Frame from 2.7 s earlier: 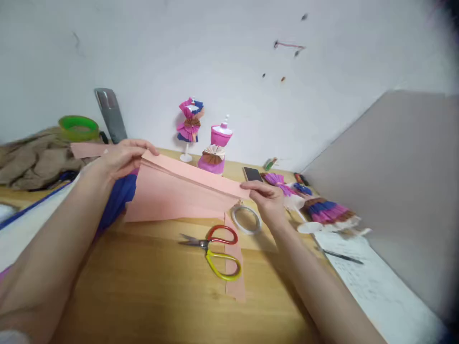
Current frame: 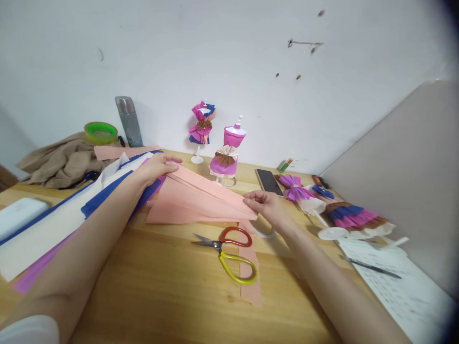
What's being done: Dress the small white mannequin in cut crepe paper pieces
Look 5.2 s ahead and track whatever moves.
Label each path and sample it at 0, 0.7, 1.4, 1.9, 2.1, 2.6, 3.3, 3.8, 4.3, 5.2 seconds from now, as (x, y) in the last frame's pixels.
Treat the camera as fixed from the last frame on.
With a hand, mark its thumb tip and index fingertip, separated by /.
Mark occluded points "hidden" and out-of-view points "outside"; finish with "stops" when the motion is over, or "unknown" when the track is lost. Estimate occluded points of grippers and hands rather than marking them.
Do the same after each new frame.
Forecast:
right hand: (242, 200)/(246, 203) (247, 199)/(251, 205) (245, 200)/(250, 206) (243, 201)/(250, 209) (242, 201)/(250, 209) (242, 203)/(248, 210) (241, 205)/(247, 210) (242, 203)/(249, 208) (263, 215)/(268, 216) (250, 198)/(257, 204)

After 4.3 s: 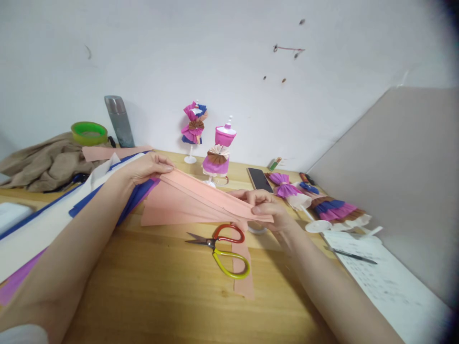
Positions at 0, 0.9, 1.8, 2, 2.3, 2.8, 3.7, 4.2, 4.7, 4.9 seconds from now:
large pleated peach crepe paper sheet: (192, 200) (195, 195) (204, 209) (205, 208) (217, 208) (202, 207) (201, 206) (198, 203) (198, 198) (196, 195)
left hand: (177, 172)/(173, 171) (172, 167)/(165, 166) (202, 189)/(210, 187) (199, 191)/(201, 198) (204, 198)/(201, 207) (226, 256)/(228, 269) (213, 249)/(219, 263) (178, 183)/(169, 191) (165, 173)/(159, 175) (162, 168)/(155, 171)
right hand: (252, 210)/(257, 212) (241, 196)/(248, 202) (242, 208)/(246, 210) (242, 208)/(245, 210) (240, 202)/(243, 204) (233, 207)/(233, 211) (237, 202)/(234, 206) (241, 191)/(242, 190) (248, 186)/(250, 185) (247, 186)/(249, 185)

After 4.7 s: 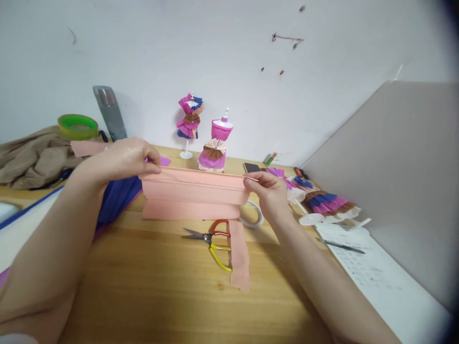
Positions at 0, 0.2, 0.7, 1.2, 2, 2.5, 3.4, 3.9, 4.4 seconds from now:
large pleated peach crepe paper sheet: (194, 193) (191, 190) (169, 169) (165, 159) (173, 193) (179, 197) (169, 181) (144, 166) (108, 146)
narrow peach crepe paper strip: (240, 254) (240, 254) (240, 254) (240, 254) (240, 254) (240, 254) (238, 252) (229, 240) (219, 226)
left hand: (159, 168)/(153, 170) (156, 163)/(149, 166) (145, 120)/(146, 123) (153, 98)/(155, 98) (184, 149)/(185, 142) (189, 174)/(183, 184) (179, 166)/(180, 166) unknown
right hand: (244, 180)/(246, 179) (243, 180)/(245, 180) (218, 181)/(220, 183) (186, 194)/(190, 197) (179, 225)/(184, 226) (188, 210)/(192, 211) (234, 225)/(219, 217) (234, 218)/(231, 224) (225, 206)/(216, 203)

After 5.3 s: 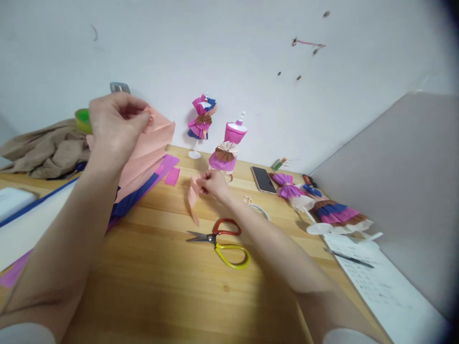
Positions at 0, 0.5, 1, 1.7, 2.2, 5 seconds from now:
large pleated peach crepe paper sheet: (147, 148) (163, 175) (175, 195) (175, 200) (177, 196) (166, 193)
narrow peach crepe paper strip: (194, 198) (183, 208) (200, 193) (200, 196) (200, 205) (184, 203)
right hand: (198, 183)/(199, 182) (205, 167)/(194, 177) (195, 201)/(196, 198) (200, 208)/(195, 203) (196, 205)/(192, 197) (189, 216)/(185, 214)

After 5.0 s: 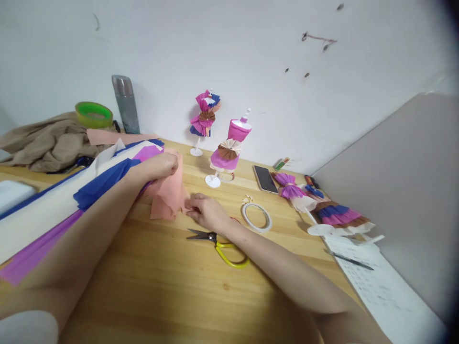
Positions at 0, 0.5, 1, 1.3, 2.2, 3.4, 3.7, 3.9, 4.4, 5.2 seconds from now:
large pleated peach crepe paper sheet: (166, 189) (157, 176) stops
narrow peach crepe paper strip: (184, 201) (207, 196) (246, 232) (233, 255) (225, 241) (220, 249) (220, 249) (217, 248) (219, 249) (234, 228)
small white mannequin in pink dress with cream and brown fan: (231, 147) (231, 147) (231, 147) (231, 147) (231, 147) (227, 130) (224, 129) (223, 132) (219, 133) (218, 144)
left hand: (172, 169)/(176, 172) (207, 183)/(211, 178) (242, 245)/(233, 245) (242, 263)/(232, 260) (239, 235)/(228, 233) (233, 244)/(224, 240) (232, 241)/(219, 234) (232, 241)/(219, 234) (232, 242)/(220, 237) (237, 231)/(234, 232)
right hand: (190, 213)/(186, 211) (219, 194)/(222, 197) (284, 183)/(284, 188) (241, 184)/(239, 181) (225, 189)/(223, 185) (211, 152)/(214, 151) (210, 153)/(213, 151) (207, 159)/(209, 158) (208, 152)/(210, 151) (203, 182)/(210, 186)

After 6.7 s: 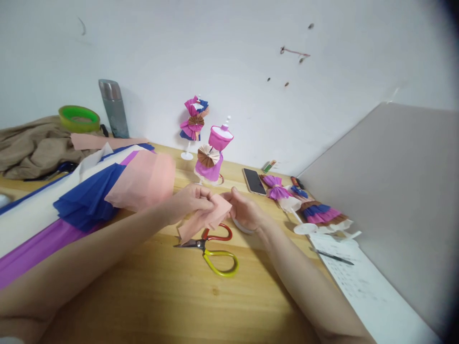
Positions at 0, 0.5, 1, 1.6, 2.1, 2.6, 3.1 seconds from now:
narrow peach crepe paper strip: (207, 216) (205, 195) (205, 190) (204, 190) (192, 184) (161, 170) (161, 166)
left hand: (214, 210)/(215, 214) (218, 182)/(211, 191) (209, 167)/(207, 164) (211, 181)/(211, 174) (198, 175)/(199, 171) (166, 155)/(172, 152) (165, 154)/(170, 153)
right hand: (229, 188)/(216, 203) (224, 184)/(225, 186) (221, 174)/(216, 177) (230, 183)/(227, 185) (215, 199)/(219, 205) (199, 191)/(204, 195) (199, 177)/(202, 179)

